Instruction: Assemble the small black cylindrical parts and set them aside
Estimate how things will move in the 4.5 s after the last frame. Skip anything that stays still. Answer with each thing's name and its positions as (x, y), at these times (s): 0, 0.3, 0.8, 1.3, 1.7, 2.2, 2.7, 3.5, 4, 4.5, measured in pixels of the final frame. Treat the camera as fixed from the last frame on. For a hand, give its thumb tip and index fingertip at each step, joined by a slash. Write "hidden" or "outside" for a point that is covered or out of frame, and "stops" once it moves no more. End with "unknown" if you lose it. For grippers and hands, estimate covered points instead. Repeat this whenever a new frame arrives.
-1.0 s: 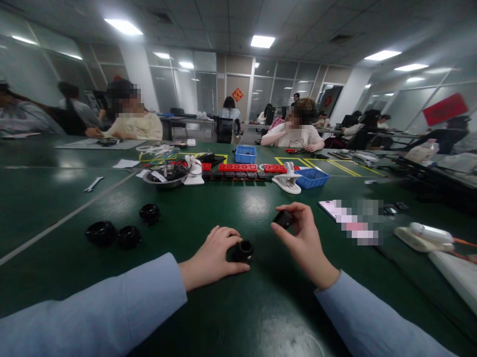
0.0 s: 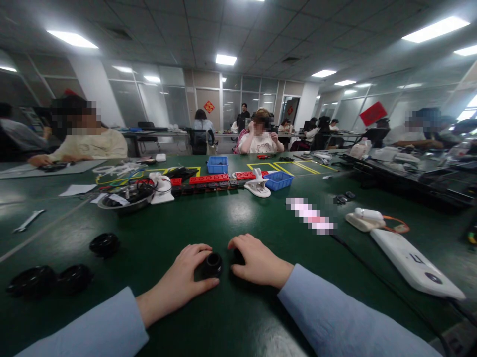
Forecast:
black threaded cylindrical body: (212, 265) (212, 264) (211, 265) (211, 265) (211, 263) (210, 269) (212, 267) (251, 218) (323, 263) (334, 253)
left hand: (217, 279)/(217, 259) (216, 278)/(218, 257) (217, 279)/(218, 259) (217, 278)/(218, 258) (215, 279)/(216, 253) (215, 291)/(210, 247) unknown
right hand: (232, 266)/(229, 251) (227, 248)/(231, 253) (228, 245)/(234, 255) (228, 247)/(233, 254) (214, 271)/(217, 245) (209, 276)/(205, 258) (211, 276)/(204, 258) (251, 218)/(252, 213) (322, 265)/(315, 251) (322, 254)/(323, 244)

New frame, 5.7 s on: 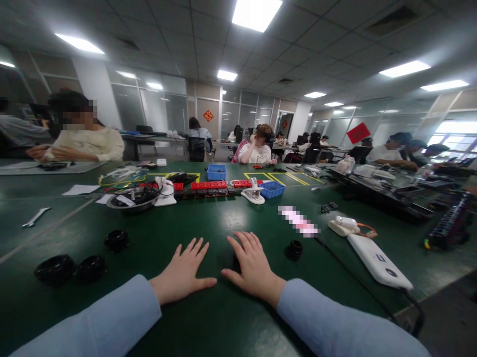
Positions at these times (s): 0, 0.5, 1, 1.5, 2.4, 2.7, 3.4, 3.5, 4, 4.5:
black ring nut: (236, 261) (232, 254) (288, 214) (309, 232) (296, 246) stops
right hand: (226, 270)/(229, 241) (228, 252)/(219, 249) (284, 216)/(284, 203) (301, 233)/(308, 232) (291, 248)/(288, 238) (291, 247)/(288, 238) (287, 242)/(286, 236) (286, 243)/(286, 236) (304, 232)/(301, 226) (297, 236)/(295, 232)

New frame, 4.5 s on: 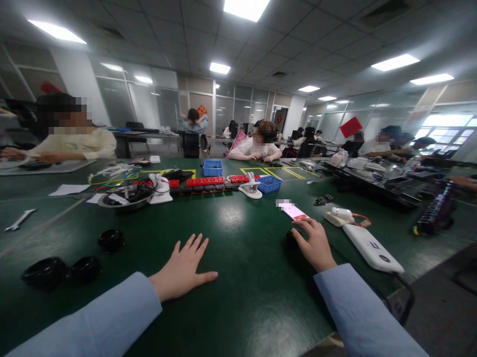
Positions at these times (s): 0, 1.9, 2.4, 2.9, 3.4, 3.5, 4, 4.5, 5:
black cylindrical fitting with nut: (111, 240) (111, 240) hidden hidden hidden (208, 235) (211, 273) (214, 270) (216, 272)
left hand: (218, 272)/(209, 238) (131, 183)/(106, 186) unknown
right hand: (295, 228)/(293, 224) (200, 248)/(197, 247) (200, 248)/(198, 248) (209, 232)/(207, 225) (217, 225)/(213, 229) (219, 223)/(214, 229) (209, 252)/(206, 252) (205, 262)/(208, 256) (207, 259)/(210, 251)

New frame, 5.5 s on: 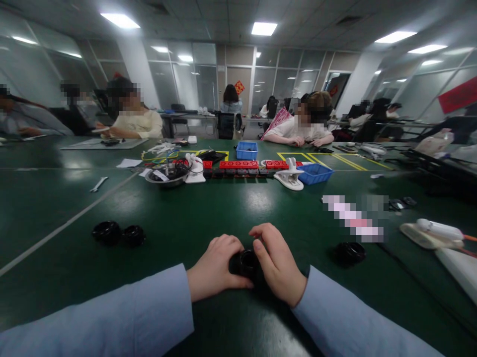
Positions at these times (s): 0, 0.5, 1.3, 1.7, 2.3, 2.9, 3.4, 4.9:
left hand: (251, 289)/(244, 259) (244, 275)/(244, 262) (245, 281)/(241, 264) (243, 278)/(245, 264) (248, 282)/(245, 263) (248, 285)/(245, 262) (246, 283)/(241, 266) (247, 280)/(244, 264)
right hand: (254, 240)/(249, 240) (241, 260)/(247, 255) (242, 263)/(247, 260) (246, 264)/(239, 261) (242, 269)/(255, 286) (235, 267)/(249, 254) (248, 276)/(239, 262) (241, 273)/(247, 261)

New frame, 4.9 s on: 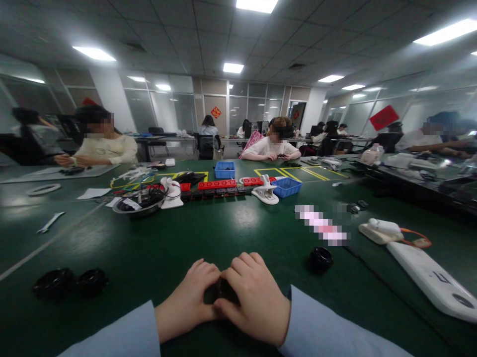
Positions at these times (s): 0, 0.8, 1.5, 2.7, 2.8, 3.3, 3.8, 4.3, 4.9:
right hand: (218, 303)/(225, 287) (231, 303)/(217, 301) (230, 310)/(218, 313) (225, 298)/(224, 290) (230, 300)/(223, 291) (236, 303)/(216, 305) (215, 302)/(222, 280) (224, 301)/(217, 289) (236, 308)/(219, 321)

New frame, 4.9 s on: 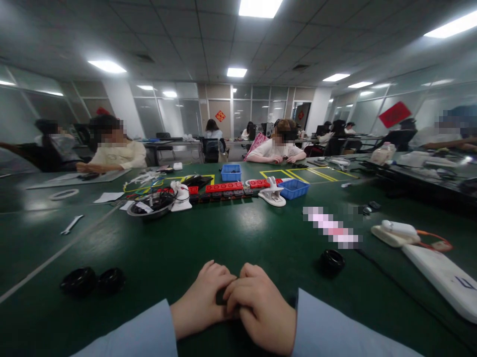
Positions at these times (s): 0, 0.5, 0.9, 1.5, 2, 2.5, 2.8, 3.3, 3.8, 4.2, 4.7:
black cylindrical fitting with nut: (223, 297) (228, 295) (233, 292) (230, 297) (230, 295) (235, 291) (235, 294) (233, 297) (229, 295) (237, 292) (234, 294)
left hand: (237, 311)/(231, 301) (238, 315)/(236, 294) (237, 311)/(235, 294) (239, 315)/(230, 300) (239, 315)/(237, 293) (241, 315)/(235, 294) (237, 312)/(234, 296) (237, 314)/(229, 300) (236, 313)/(235, 294) (240, 317)/(235, 294) (239, 314)/(233, 297)
right hand: (247, 309)/(231, 321) (241, 289)/(232, 285) (233, 298)/(241, 291) (251, 309)/(231, 306) (244, 299)/(236, 306) (232, 301)/(244, 288) (235, 299)/(240, 292) (250, 309)/(232, 300) (245, 309)/(245, 334) (234, 291)/(237, 278) (236, 300)/(241, 291)

